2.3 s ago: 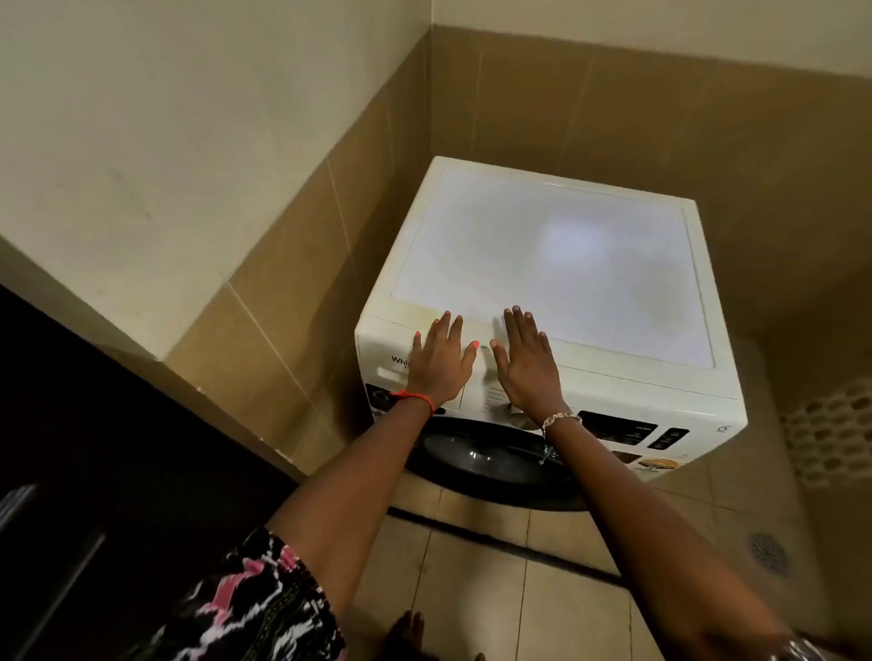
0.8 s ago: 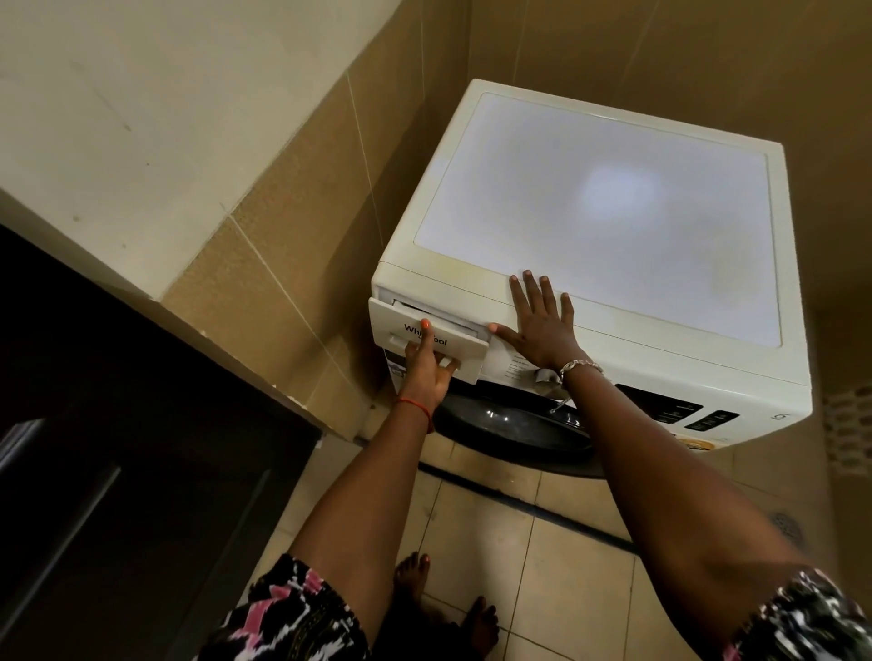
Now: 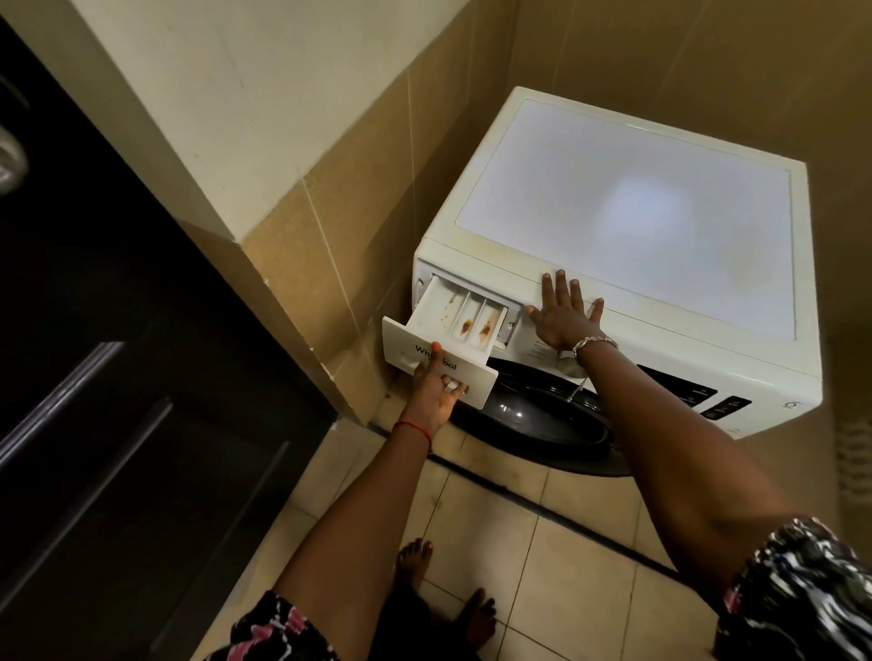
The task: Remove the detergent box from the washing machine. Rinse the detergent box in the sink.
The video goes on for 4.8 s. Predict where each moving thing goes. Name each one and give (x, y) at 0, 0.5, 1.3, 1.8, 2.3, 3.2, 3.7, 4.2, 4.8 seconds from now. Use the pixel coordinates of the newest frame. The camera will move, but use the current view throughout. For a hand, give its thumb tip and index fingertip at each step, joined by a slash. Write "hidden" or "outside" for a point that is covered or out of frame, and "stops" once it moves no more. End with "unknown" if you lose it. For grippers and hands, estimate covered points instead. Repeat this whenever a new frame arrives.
white detergent drawer: (451, 331) (446, 340) (446, 338) (444, 338) (440, 344) (441, 396) (663, 436) outside outside
left hand: (438, 347)/(439, 352) (432, 360)/(436, 365) (430, 357)/(436, 367) (431, 356)/(436, 367) (424, 373)/(428, 383) (396, 441)/(402, 442) (578, 448)/(573, 432) outside outside
right hand: (529, 307)/(547, 277) (510, 331)/(523, 296) (497, 344)/(492, 301) (491, 341)/(488, 300) (485, 360)/(484, 314) (549, 359)/(558, 325) (804, 417)/(780, 406) outside outside

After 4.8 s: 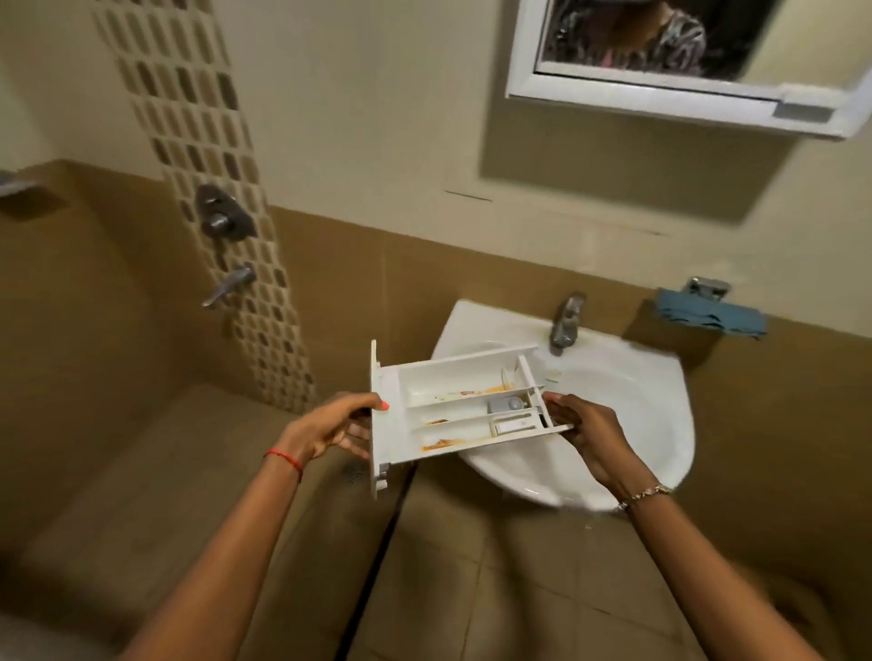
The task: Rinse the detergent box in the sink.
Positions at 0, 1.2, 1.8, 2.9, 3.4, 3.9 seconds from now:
white detergent drawer: (458, 409) (574, 398) (570, 402) stops
left hand: (391, 411)/(393, 413) (536, 368)/(526, 380) (528, 379)/(517, 380) (532, 371)/(521, 374) (533, 370)/(519, 374) (534, 363)/(522, 371)
right hand: (558, 401)/(544, 397) (639, 424)/(630, 418) (627, 420)/(623, 426) (579, 306)/(581, 290) (596, 331)/(592, 330) (558, 350)/(557, 344)

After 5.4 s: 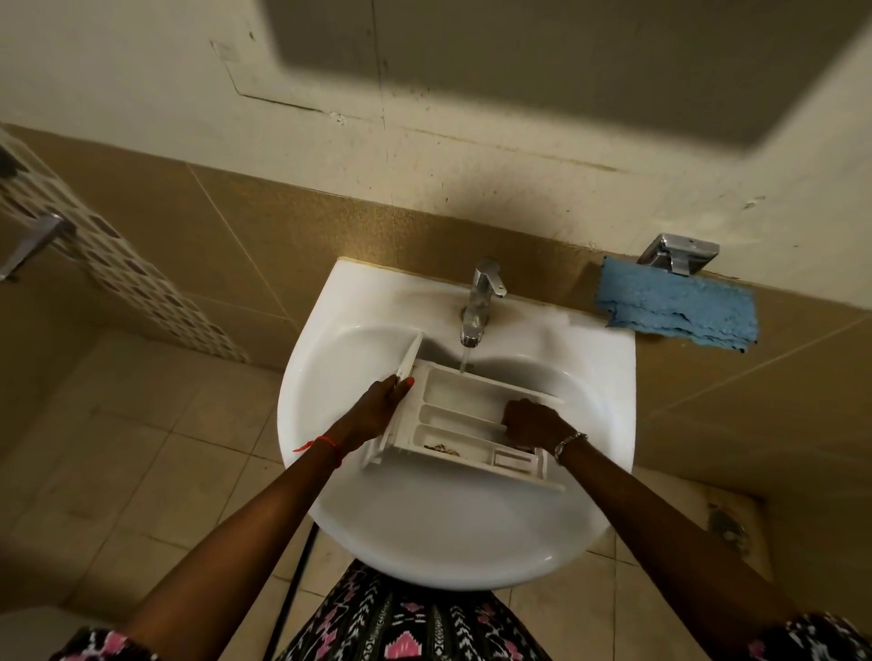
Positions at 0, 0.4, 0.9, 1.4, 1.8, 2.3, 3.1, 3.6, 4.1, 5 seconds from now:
right hand: (512, 427)/(514, 419) (453, 367)/(441, 370) (441, 376)/(439, 381) (452, 434)/(436, 429) (455, 443)/(460, 424) (483, 425)/(483, 435) (435, 379)/(428, 384) (464, 366)/(450, 378) (457, 472)/(430, 447) (473, 444)/(453, 447)

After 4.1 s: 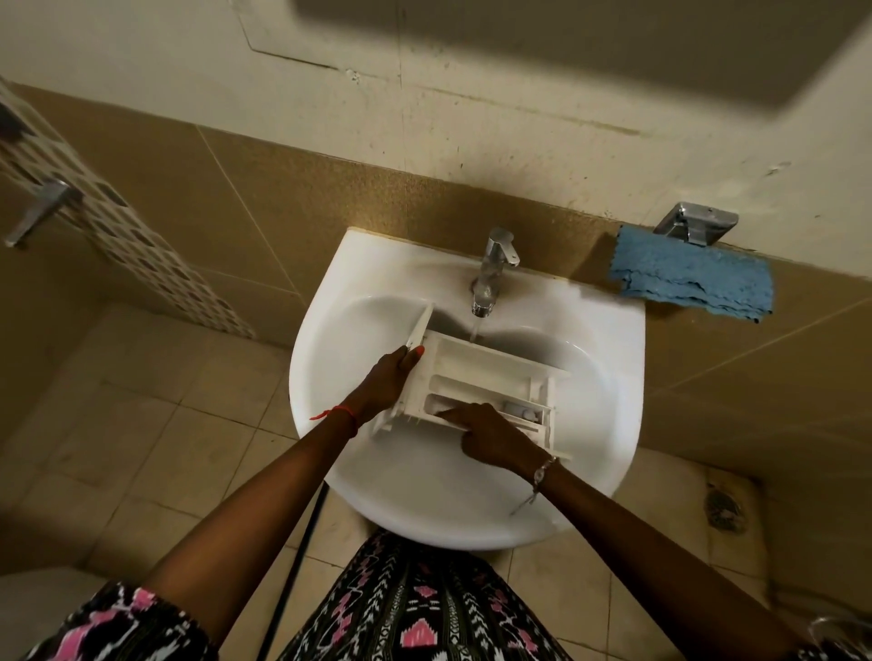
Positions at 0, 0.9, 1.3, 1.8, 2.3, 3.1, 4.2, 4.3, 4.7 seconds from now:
right hand: (466, 440)/(440, 416) (482, 413)/(462, 416) (516, 420)/(493, 425) (476, 314)/(462, 312) (439, 340)/(449, 349) (480, 325)/(468, 324) (474, 322)/(461, 315) (466, 323)/(453, 317) (494, 319)/(476, 316)

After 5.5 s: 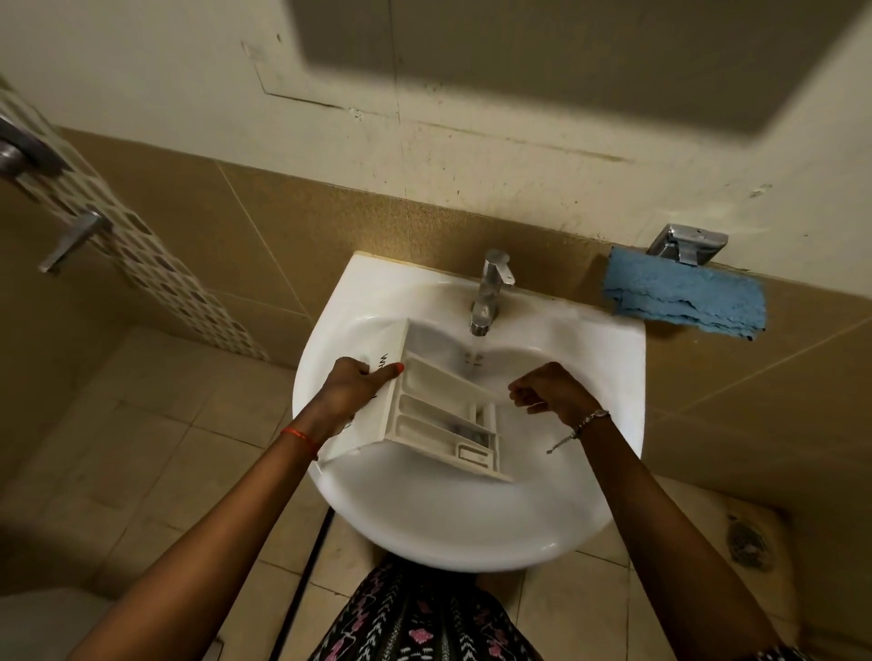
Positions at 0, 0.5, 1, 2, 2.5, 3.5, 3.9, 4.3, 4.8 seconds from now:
white detergent drawer: (431, 412) (432, 400) (457, 402) (453, 401) (454, 402) (458, 409) (463, 408) (458, 424) (454, 424)
left hand: (400, 361)/(371, 383) (403, 384)/(407, 360) (397, 365)/(411, 368) (397, 372)/(411, 366) (396, 373)/(410, 369) (389, 418)/(404, 394) (388, 451)/(403, 400) (379, 466)/(390, 403) (359, 450)/(396, 424)
right hand: (517, 384)/(510, 391) (496, 394)/(493, 376) (519, 398)/(516, 385) (476, 340)/(485, 328) (455, 340)/(442, 356) (488, 355)/(500, 347) (503, 377)/(494, 396) (503, 344)/(485, 356) (465, 334)/(464, 325)

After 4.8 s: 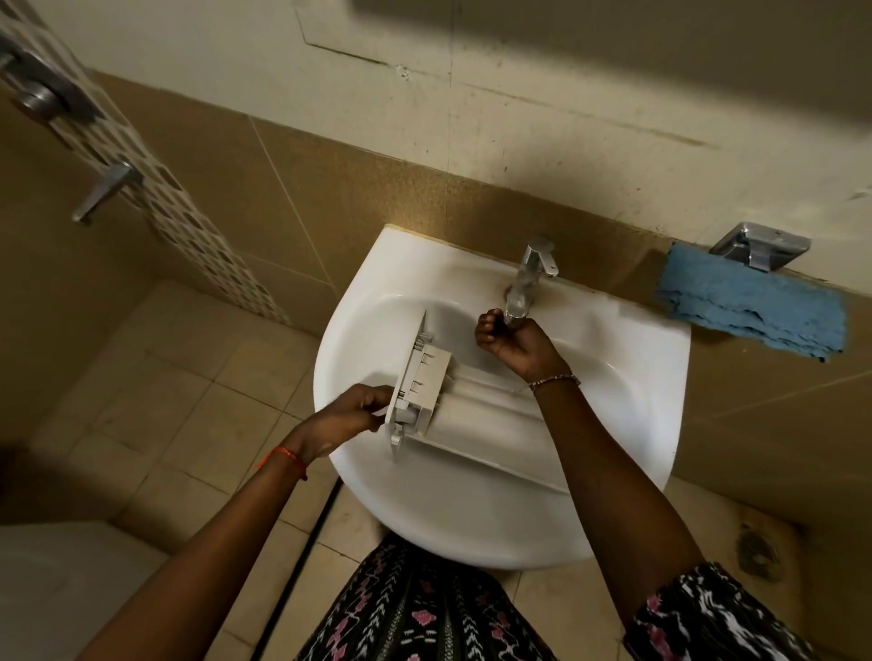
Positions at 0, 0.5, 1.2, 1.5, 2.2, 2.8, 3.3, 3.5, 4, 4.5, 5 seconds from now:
left hand: (378, 433)/(418, 410) (403, 368)/(418, 380) (414, 353)/(427, 357) (414, 353)/(425, 358) (417, 356)/(428, 360) (415, 357)/(427, 363) (415, 353)/(430, 360) (413, 351)/(429, 359) (414, 352)/(431, 359) (415, 356)/(429, 365) (415, 358)/(430, 367)
right hand: (500, 325)/(498, 314) (443, 357)/(420, 369) (488, 328)/(490, 322) (482, 365)/(471, 384) (500, 326)/(489, 325) (545, 356)/(533, 371) (499, 328)/(490, 322) (470, 324)/(468, 323) (473, 331)/(456, 334) (485, 347)/(471, 344) (509, 335)/(494, 339)

